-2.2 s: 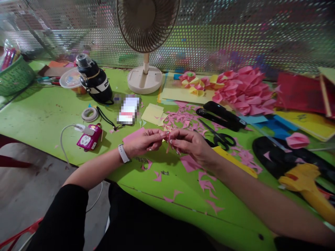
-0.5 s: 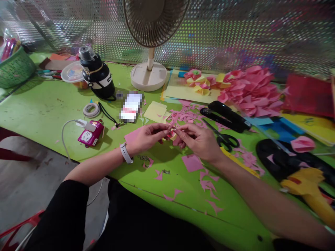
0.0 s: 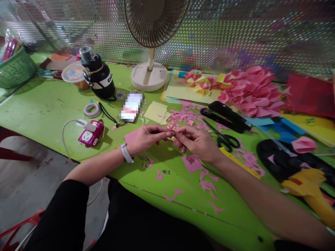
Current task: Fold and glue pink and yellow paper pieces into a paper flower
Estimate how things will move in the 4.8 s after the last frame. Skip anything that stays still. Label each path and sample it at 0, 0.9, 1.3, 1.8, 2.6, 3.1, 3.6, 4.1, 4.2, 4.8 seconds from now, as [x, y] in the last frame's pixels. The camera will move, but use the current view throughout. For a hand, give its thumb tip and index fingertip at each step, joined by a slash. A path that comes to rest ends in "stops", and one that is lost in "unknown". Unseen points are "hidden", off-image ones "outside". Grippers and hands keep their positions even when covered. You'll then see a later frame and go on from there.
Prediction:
thin small paper strip: [174, 131] [171, 133] [172, 132] [172, 133] [172, 133] [172, 133] [172, 133] [169, 119] [174, 121] [173, 127]
left hand: [173, 135]/[172, 134] [171, 132]/[166, 136] [172, 134]/[172, 133] [172, 135]/[168, 135] [172, 136]/[169, 135] [171, 136]/[168, 134] [172, 137]/[170, 135] [166, 124]/[163, 124] [169, 127]/[166, 127] [173, 132]/[170, 135]
right hand: [174, 136]/[172, 138] [170, 139]/[166, 138] [171, 139]/[167, 140] [172, 138]/[168, 138] [172, 139]/[168, 140] [170, 138]/[166, 138] [172, 139]/[165, 140] [176, 134]/[172, 126] [181, 132]/[177, 117] [180, 134]/[172, 130]

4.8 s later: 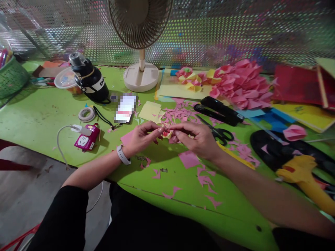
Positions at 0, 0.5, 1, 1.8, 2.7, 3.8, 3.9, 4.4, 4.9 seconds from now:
left hand: [165, 131]/[164, 134] [166, 131]/[165, 137] [167, 134]/[166, 134] [161, 125]/[161, 127] [167, 142]/[167, 143] unknown
right hand: [174, 132]/[166, 129] [171, 136]/[164, 131] [172, 132]/[166, 132] [180, 108]/[174, 108] [174, 143]/[163, 137] [227, 124]/[219, 123] [216, 128]/[209, 126] [175, 136]/[174, 136] [178, 133]/[180, 135]

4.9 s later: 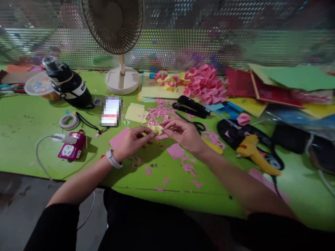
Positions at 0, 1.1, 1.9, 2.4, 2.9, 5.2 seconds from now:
pink and yellow paper flower: [157, 130] [150, 119] [149, 120] [151, 123] [152, 125] [128, 100]
left hand: [156, 136]/[154, 135] [147, 127]/[147, 125] [147, 127]/[147, 126] [149, 130]/[149, 131] [149, 130]/[149, 131] [129, 107]/[125, 110]
right hand: [162, 131]/[164, 132] [200, 117]/[200, 117] [202, 107]/[201, 107] [195, 113]/[193, 106] [195, 114]/[194, 105] unknown

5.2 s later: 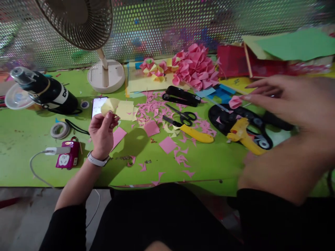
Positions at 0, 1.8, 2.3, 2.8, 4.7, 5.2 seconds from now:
pink and yellow paper flower: [109, 107] [92, 98] [98, 102] [122, 110] [130, 120] [130, 122]
left hand: [111, 115]/[109, 117] [92, 107]/[92, 111] [100, 109]/[99, 112] [123, 121]/[119, 118] [129, 127]/[129, 127] [130, 129]/[130, 128]

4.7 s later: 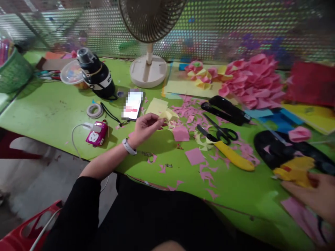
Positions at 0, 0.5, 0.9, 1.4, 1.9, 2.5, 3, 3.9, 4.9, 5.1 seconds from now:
pink and yellow paper flower: [169, 116] [167, 118] [170, 120] [174, 126] [172, 127] [172, 128] [173, 128] [174, 128] [171, 120] [170, 117]
yellow hot glue gun: hidden hidden hidden [200, 151] [201, 151] [205, 151] [206, 151] [208, 152] [300, 162] [305, 163]
left hand: [166, 123]/[163, 123] [167, 125]/[164, 124] [169, 128]/[163, 125] [174, 134]/[167, 132] [172, 135]/[168, 134] [172, 136]/[169, 135] [172, 135]/[168, 135] [173, 136]/[169, 135] [171, 128]/[166, 125] [171, 126]/[166, 124]

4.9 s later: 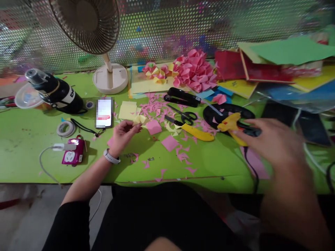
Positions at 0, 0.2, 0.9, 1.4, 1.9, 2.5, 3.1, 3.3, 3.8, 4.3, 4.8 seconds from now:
pink and yellow paper flower: [139, 120] [137, 118] [148, 125] [149, 128] [149, 127] [149, 127] [149, 130] [149, 129] [150, 131] [153, 134] [152, 129]
left hand: [141, 127]/[137, 126] [140, 125]/[137, 125] [147, 134]/[143, 129] [150, 138]/[144, 131] [147, 137]/[143, 131] [148, 136]/[145, 132] [149, 139]/[151, 135] [149, 139]/[151, 136] [149, 140]/[151, 136] [148, 142]/[152, 139] [142, 142]/[151, 136]
right hand: [232, 127]/[238, 125] [196, 131]/[192, 132] [156, 134]/[154, 136] [155, 134]/[153, 135] [152, 138]/[152, 134] [154, 136]/[153, 136] [156, 133]/[155, 132] [155, 133]/[155, 132] [155, 134]/[156, 133] [158, 134]/[152, 127] [161, 132]/[154, 121]

